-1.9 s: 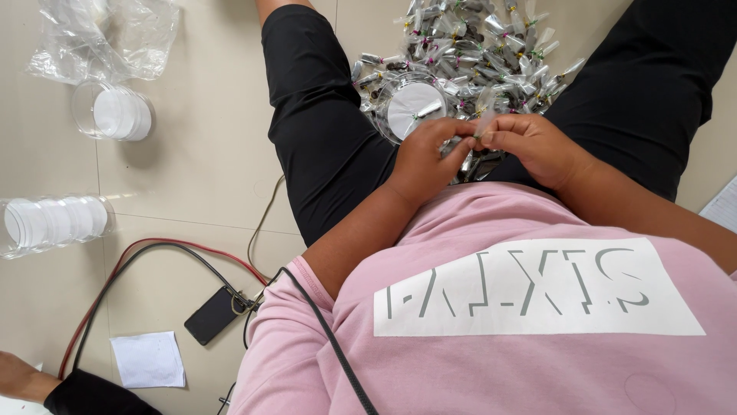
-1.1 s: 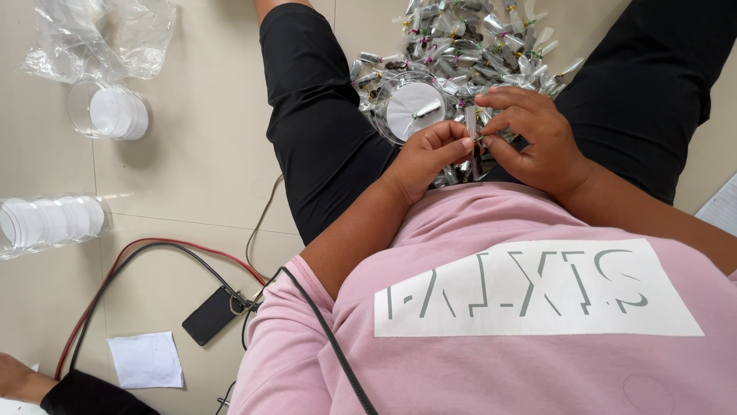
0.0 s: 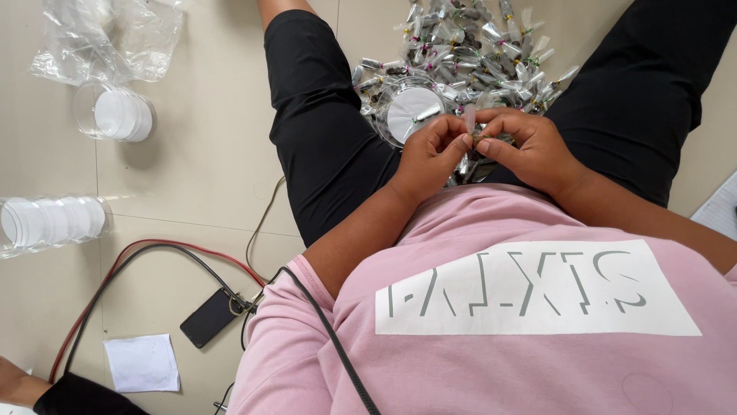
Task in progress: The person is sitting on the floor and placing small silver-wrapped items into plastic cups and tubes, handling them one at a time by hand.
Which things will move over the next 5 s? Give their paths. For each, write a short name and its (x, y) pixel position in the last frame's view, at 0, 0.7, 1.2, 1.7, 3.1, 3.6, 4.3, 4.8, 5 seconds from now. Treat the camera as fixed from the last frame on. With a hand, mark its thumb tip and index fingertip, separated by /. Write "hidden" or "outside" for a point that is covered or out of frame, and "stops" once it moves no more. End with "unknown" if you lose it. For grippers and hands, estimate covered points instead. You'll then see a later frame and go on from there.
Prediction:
silver-wrapped candy with twist tie: (472, 135) (473, 141) (476, 138) (461, 139) hidden (376, 121) (372, 125) (378, 206) (378, 206)
silver-wrapped candy with green tie: hidden hidden hidden hidden hidden hidden (514, 83) (458, 132) (471, 146)
left hand: (466, 138)/(468, 134) (471, 140)/(471, 136) (472, 140)/(474, 132) (462, 135)/(462, 129) (404, 111)/(402, 87) (375, 123)/(371, 105) (403, 137)/(403, 119) (452, 145)/(460, 132) (460, 165)/(467, 144)
right hand: (482, 145)/(483, 145) (473, 142)/(480, 140) (486, 138)/(487, 137) (470, 151)/(468, 142) (483, 128)/(480, 107) (514, 81)/(505, 78) (500, 95)/(492, 89) (474, 129)/(473, 119) (482, 137)/(488, 100)

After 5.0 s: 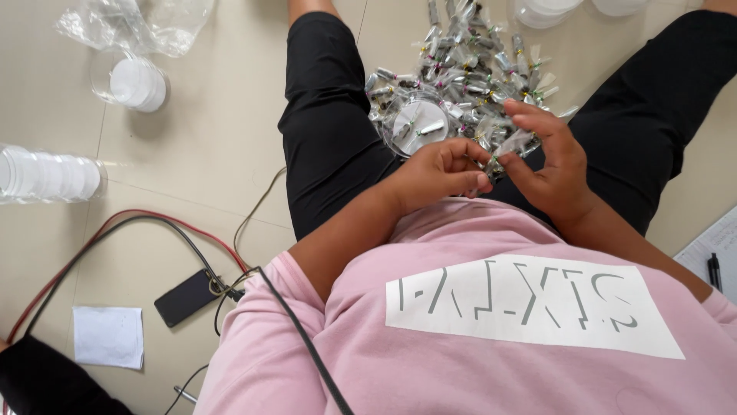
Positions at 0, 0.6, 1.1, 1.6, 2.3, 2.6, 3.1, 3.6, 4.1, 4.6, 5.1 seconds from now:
silver-wrapped candy with green tie: (493, 165) (519, 230) (540, 269) (537, 274) (517, 273) (520, 277) (520, 274) (524, 267) (529, 266) (520, 256) (521, 256)
left hand: (480, 181)/(488, 163) (522, 253)/(520, 223) (537, 282)/(529, 274) (523, 280)/(522, 276) (521, 287)/(522, 275) (526, 291)/(524, 276) (519, 293)/(525, 273) (517, 285)/(528, 269) (514, 277)/(525, 264) (511, 265)/(515, 252) (510, 271)/(518, 248)
right hand: (504, 159)/(517, 125) (534, 255)/(543, 239) (540, 281)/(551, 274) (531, 290)/(542, 290) (523, 286)/(535, 286) (540, 278)/(548, 279) (537, 280)/(547, 281) (542, 265)/(555, 272) (536, 264)/(548, 269) (518, 269)/(528, 274) (533, 260)/(546, 257)

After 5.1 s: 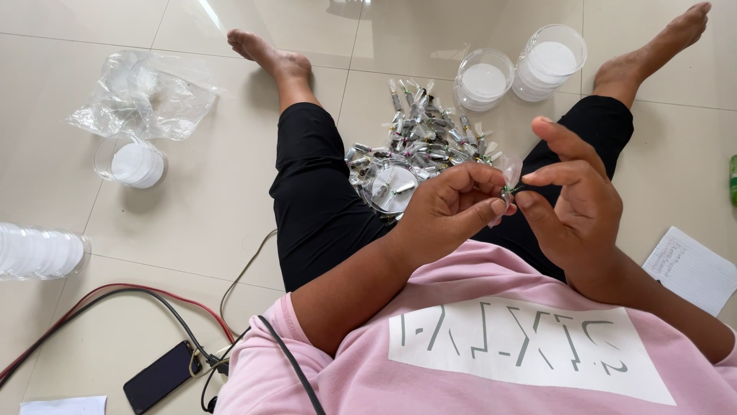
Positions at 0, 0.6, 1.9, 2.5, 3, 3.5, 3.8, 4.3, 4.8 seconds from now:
silver-wrapped candy with green tie: (506, 193) (503, 198) (486, 190) (485, 189) (484, 187) (481, 180) stops
left hand: (497, 210)/(502, 187) (497, 211)/(501, 192) (489, 194)/(492, 178) (477, 197)/(485, 182) (476, 195)/(482, 179) (472, 186)/(480, 173) (473, 187)/(482, 174) (485, 189)/(484, 170) (472, 188)/(475, 177)
right hand: (517, 196)/(528, 185) (514, 194)/(519, 198) (490, 191)/(495, 192) (507, 183)/(503, 187) (504, 183)/(501, 185) (494, 185)/(500, 175) (491, 181)/(497, 178) (490, 179)/(491, 188) (485, 188)/(482, 193)

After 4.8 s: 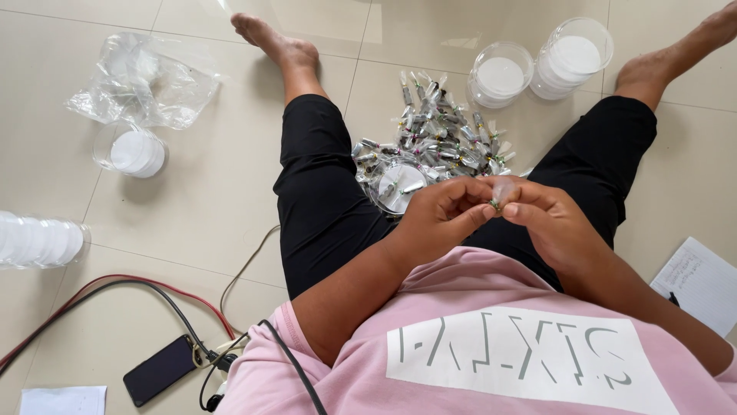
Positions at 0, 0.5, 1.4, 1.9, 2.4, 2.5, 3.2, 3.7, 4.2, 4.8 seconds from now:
silver-wrapped candy with green tie: (496, 202) (463, 185) (402, 154) (394, 160) (397, 162) (393, 158) stops
left hand: (488, 209)/(491, 198) (460, 187)/(466, 176) (407, 167)/(409, 155) (396, 169)/(401, 159) (400, 171)/(400, 161) (398, 164)/(399, 157) (388, 156)/(390, 152) (385, 154)/(389, 142) (383, 150)/(389, 132) (391, 165)/(391, 157)
right hand: (502, 212)/(499, 216) (463, 188)/(465, 175) (410, 140)/(402, 133) (393, 150)/(389, 141) (393, 152)/(392, 146) (391, 149)/(388, 144) (393, 152)/(394, 152) (391, 150)/(392, 140) (391, 159)/(386, 146) (390, 156)/(394, 154)

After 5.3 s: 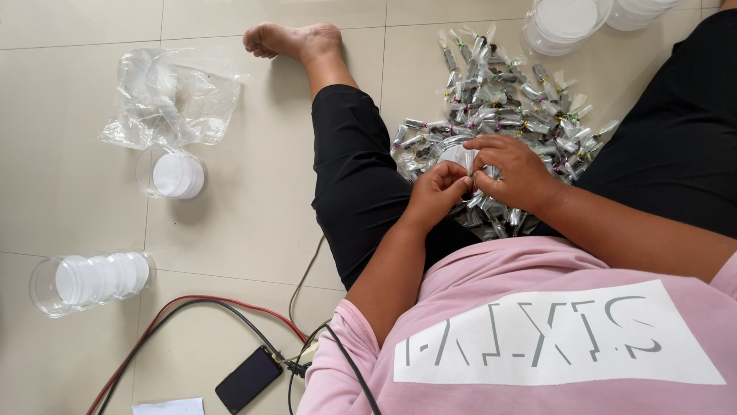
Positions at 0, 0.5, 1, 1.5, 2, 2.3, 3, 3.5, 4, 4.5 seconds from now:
silver-wrapped candy with green tie: (470, 175) (465, 171) (461, 175) (468, 175) (463, 178) (466, 180) (469, 162) (454, 173) (435, 165) (431, 163)
left hand: (468, 180)/(466, 174) (463, 171)/(463, 167) (458, 172)/(456, 170) (466, 178)/(466, 171) (459, 170)/(458, 169) (462, 171)/(461, 170) (466, 168)/(466, 161) (451, 172)/(454, 158) (438, 166)/(437, 152) (441, 167)/(434, 150)
right hand: (475, 172)/(478, 174) (473, 168)/(471, 166) (468, 170)/(466, 168) (473, 172)/(474, 177) (476, 168)/(467, 163) (472, 167)/(468, 166) (478, 162)/(473, 166) (496, 144)/(491, 137) (536, 124)/(530, 120) (571, 119)/(566, 110)

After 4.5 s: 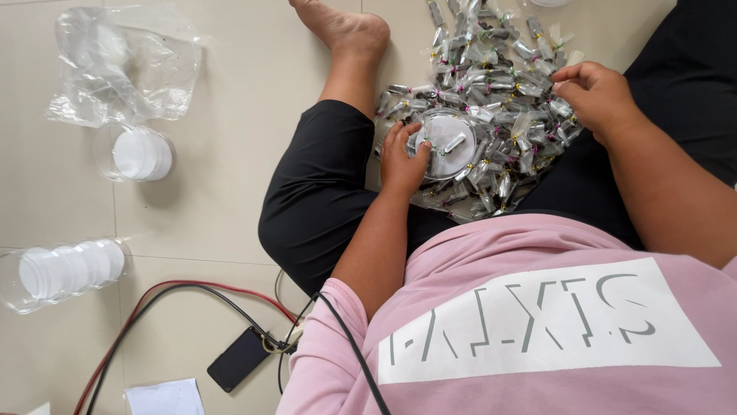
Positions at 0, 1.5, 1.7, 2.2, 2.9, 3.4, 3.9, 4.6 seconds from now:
silver-wrapped candy with green tie: (561, 78) (449, 125) (453, 125) (454, 133) (452, 130) (454, 129) (459, 132) (463, 132)
left hand: (426, 146)/(419, 127) (449, 140)/(448, 124) (451, 137)/(452, 123) (449, 137)/(454, 123) (459, 139)/(449, 124) (460, 146)/(451, 122) (452, 146)/(454, 122) (458, 149)/(458, 126)
right hand: (560, 89)/(555, 79) (452, 131)/(450, 118) (458, 123)/(458, 111) (457, 130)/(459, 124) (453, 138)/(457, 130) (461, 133)/(459, 128) (465, 123)/(467, 121) (473, 122)/(471, 125)

